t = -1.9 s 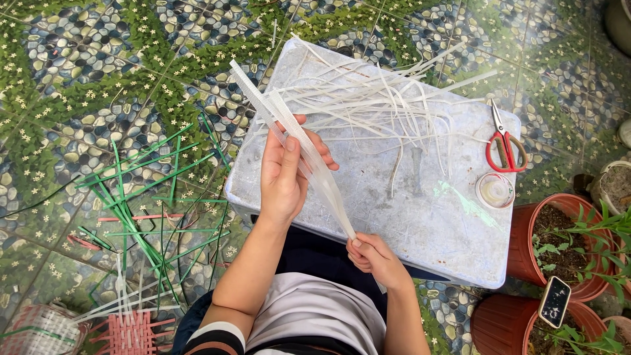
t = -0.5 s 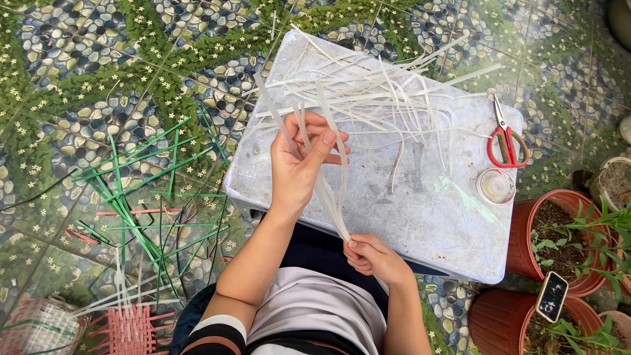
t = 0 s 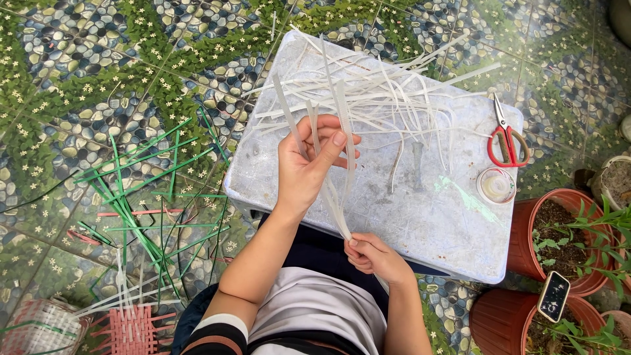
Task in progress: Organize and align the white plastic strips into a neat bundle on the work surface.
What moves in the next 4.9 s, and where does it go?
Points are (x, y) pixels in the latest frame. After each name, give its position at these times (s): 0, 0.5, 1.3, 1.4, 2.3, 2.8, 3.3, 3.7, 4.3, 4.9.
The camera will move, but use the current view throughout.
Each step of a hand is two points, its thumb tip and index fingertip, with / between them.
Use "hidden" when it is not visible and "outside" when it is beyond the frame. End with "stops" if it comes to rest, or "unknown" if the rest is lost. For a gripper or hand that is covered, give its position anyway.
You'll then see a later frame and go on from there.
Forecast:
bundle of white plastic strips: (330, 187) (330, 183) (326, 172) (325, 172) (327, 173) (344, 169) (347, 170) (360, 181) (382, 184) (394, 191)
left hand: (344, 137)/(341, 125) (324, 128)/(330, 116) (302, 123)/(323, 133) (299, 124)/(321, 134) (295, 127)/(316, 138) (340, 135)/(332, 130) (344, 141)/(346, 140) (364, 157)/(368, 157) (393, 182)/(398, 181) (389, 207)/(402, 187)
right hand: (347, 242)/(358, 257) (351, 236)/(361, 253) (351, 233)/(358, 250) (350, 233)/(357, 249) (362, 237)/(369, 256) (376, 232)/(379, 253) (378, 228)/(381, 252) (377, 243)/(370, 260) (389, 224)/(381, 226) (404, 227)/(398, 228)

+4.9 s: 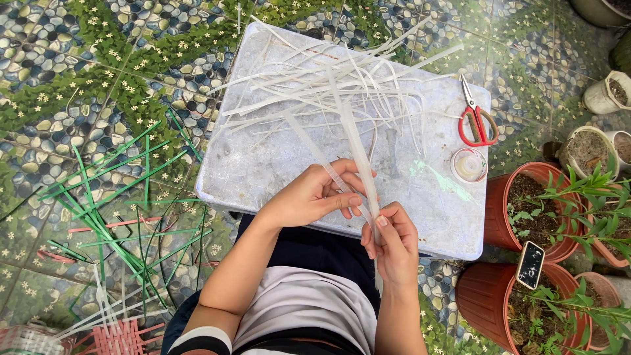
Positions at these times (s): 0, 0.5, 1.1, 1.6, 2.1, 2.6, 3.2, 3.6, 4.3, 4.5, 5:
bundle of white plastic strips: (368, 183) (364, 185) (356, 187) (360, 181) (355, 182) (350, 190) (339, 191) (328, 192) (322, 198) (350, 200) (490, 187)
left hand: (362, 201)/(374, 180) (360, 202)/(361, 195) (352, 180)/(360, 177) (359, 192)/(375, 177) (346, 167)/(370, 176) (338, 162)/(355, 163) (325, 151)/(335, 173) (305, 152)/(316, 185) (301, 161)/(335, 178) (327, 168)/(360, 141) (396, 222)/(387, 235)
right hand: (381, 218)/(376, 219) (380, 219)/(373, 221) (371, 212)/(362, 211) (370, 211)/(361, 212) (368, 211)/(360, 211) (362, 218)/(354, 220) (355, 215)/(349, 215) (343, 223)/(336, 238) (335, 230)/(343, 249) (351, 227)/(349, 248) (511, 185)/(478, 198)

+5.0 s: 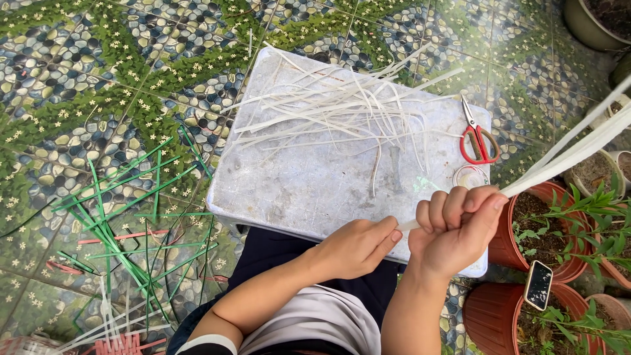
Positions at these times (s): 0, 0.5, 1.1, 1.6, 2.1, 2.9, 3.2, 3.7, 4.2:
bundle of white plastic strips: (483, 200) (485, 175) (481, 140) (473, 142) (466, 127) (455, 130) (454, 157) (396, 186) (413, 194)
left hand: (395, 233)/(387, 246) (373, 212)/(374, 227) (359, 198)/(346, 222) (366, 208)/(349, 226) (375, 219)/(374, 247) (369, 216)/(355, 228) (372, 229)/(355, 246) (310, 244)/(327, 237) (372, 242)/(355, 327)
right hand: (502, 198)/(472, 210) (498, 170)/(468, 184) (521, 112)/(491, 132) (513, 118)/(477, 137) (500, 88)/(473, 113) (486, 94)/(456, 118) (479, 128)/(453, 158) (393, 203)/(407, 225) (406, 214)/(409, 236)

